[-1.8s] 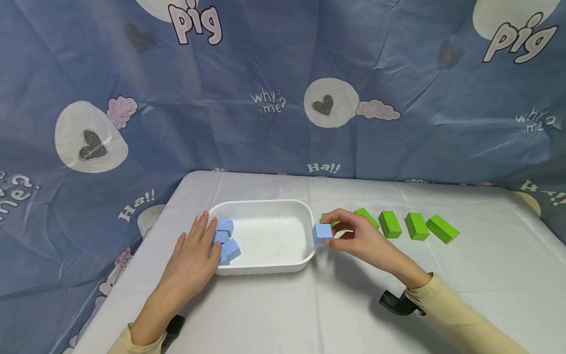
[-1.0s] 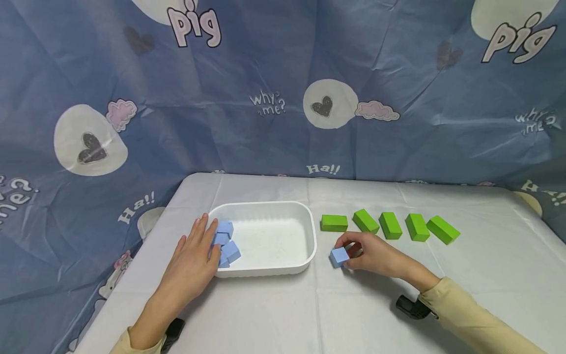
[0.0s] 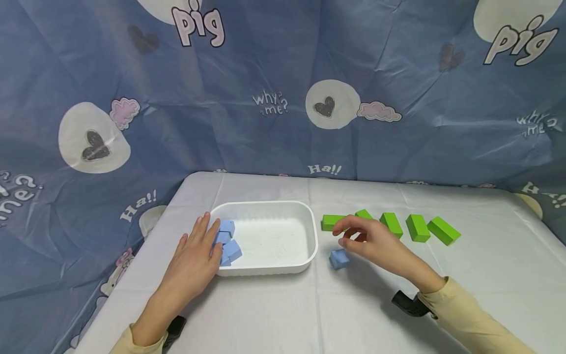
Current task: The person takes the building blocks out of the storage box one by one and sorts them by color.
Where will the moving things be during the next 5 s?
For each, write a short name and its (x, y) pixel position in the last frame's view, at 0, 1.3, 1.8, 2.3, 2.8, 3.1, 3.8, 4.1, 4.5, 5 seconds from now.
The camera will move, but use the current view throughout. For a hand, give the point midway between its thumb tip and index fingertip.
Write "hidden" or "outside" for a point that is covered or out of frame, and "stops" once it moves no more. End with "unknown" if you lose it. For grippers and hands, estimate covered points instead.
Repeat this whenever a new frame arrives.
light blue cube block: (232, 251) (232, 251) (232, 251) (232, 251) (235, 254) (235, 251) (235, 230) (236, 225) (249, 220) (269, 221)
right hand: (330, 238) (257, 248) (238, 246) (229, 249) (232, 255) (232, 251) (232, 230) (232, 225) (244, 220) (264, 221)

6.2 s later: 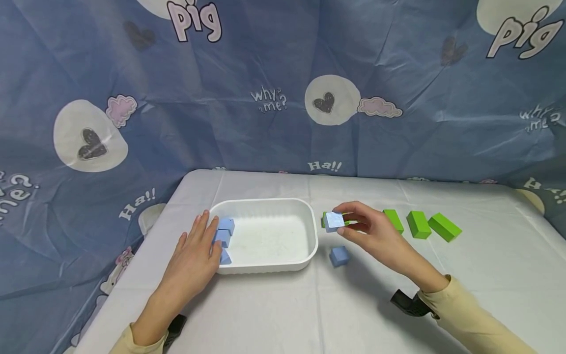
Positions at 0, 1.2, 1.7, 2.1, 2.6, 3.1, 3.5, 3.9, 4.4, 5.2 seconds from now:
light blue cube block: (333, 221) (374, 254) stops
right hand: (330, 222) (368, 253) (370, 256) (377, 253) (372, 238) (337, 233) (308, 230) (283, 234) (248, 241) (223, 251)

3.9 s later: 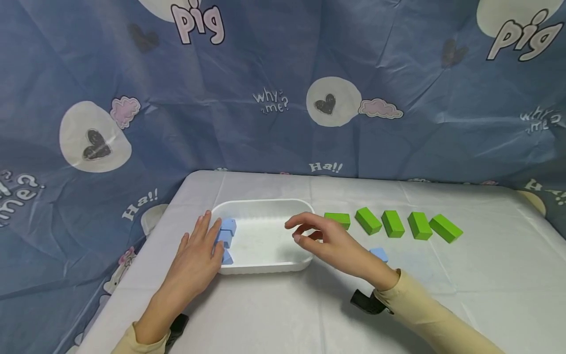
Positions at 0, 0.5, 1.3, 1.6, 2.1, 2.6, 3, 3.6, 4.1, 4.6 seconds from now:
light blue cube block: (227, 258) (227, 258) (227, 258) (227, 258) (229, 259) (233, 261) (231, 258) (238, 235) (232, 223) (243, 219)
right hand: (284, 234) (250, 241) (225, 251) (222, 254) (224, 259) (228, 261) (229, 259) (233, 236) (230, 223) (240, 218)

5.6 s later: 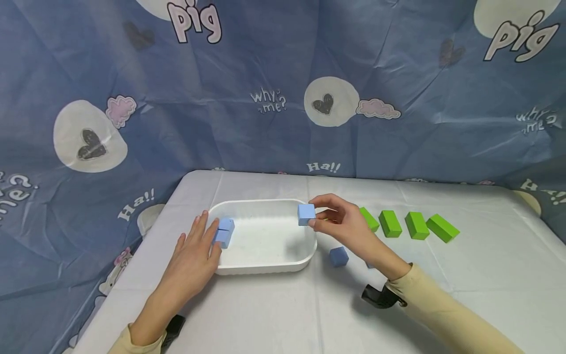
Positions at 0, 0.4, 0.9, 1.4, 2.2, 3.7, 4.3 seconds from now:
light blue cube block: (306, 214) (334, 217) (367, 227) (388, 243) (401, 257) stops
right hand: (304, 215) (332, 218) (364, 226) (385, 241) (399, 255) (382, 229) (344, 224)

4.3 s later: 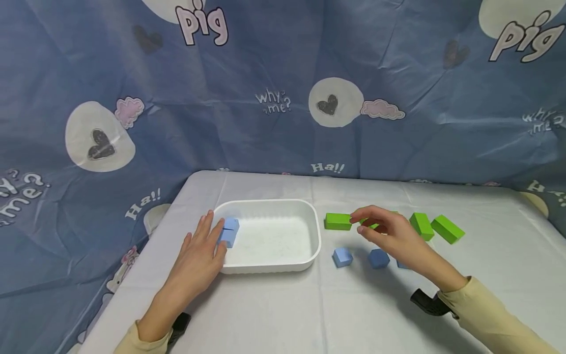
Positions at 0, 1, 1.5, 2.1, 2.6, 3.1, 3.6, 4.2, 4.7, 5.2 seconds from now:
light blue cube block: (231, 224) (231, 224) (231, 224) (231, 224) (231, 224) (237, 232) (241, 235) (246, 223) (251, 218) (261, 219)
right hand: (348, 224) (286, 208) (255, 204) (232, 214) (231, 220) (235, 229) (237, 233) (239, 221) (243, 216) (255, 218)

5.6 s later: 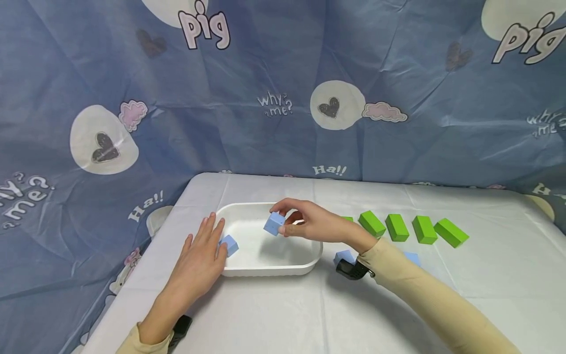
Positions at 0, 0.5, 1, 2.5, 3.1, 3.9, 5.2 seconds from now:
light blue cube block: (275, 224) (296, 217) (325, 216) (411, 230) (430, 254) (439, 262) (438, 264)
right hand: (270, 224) (290, 218) (319, 217) (405, 229) (425, 249) (433, 261) (416, 238)

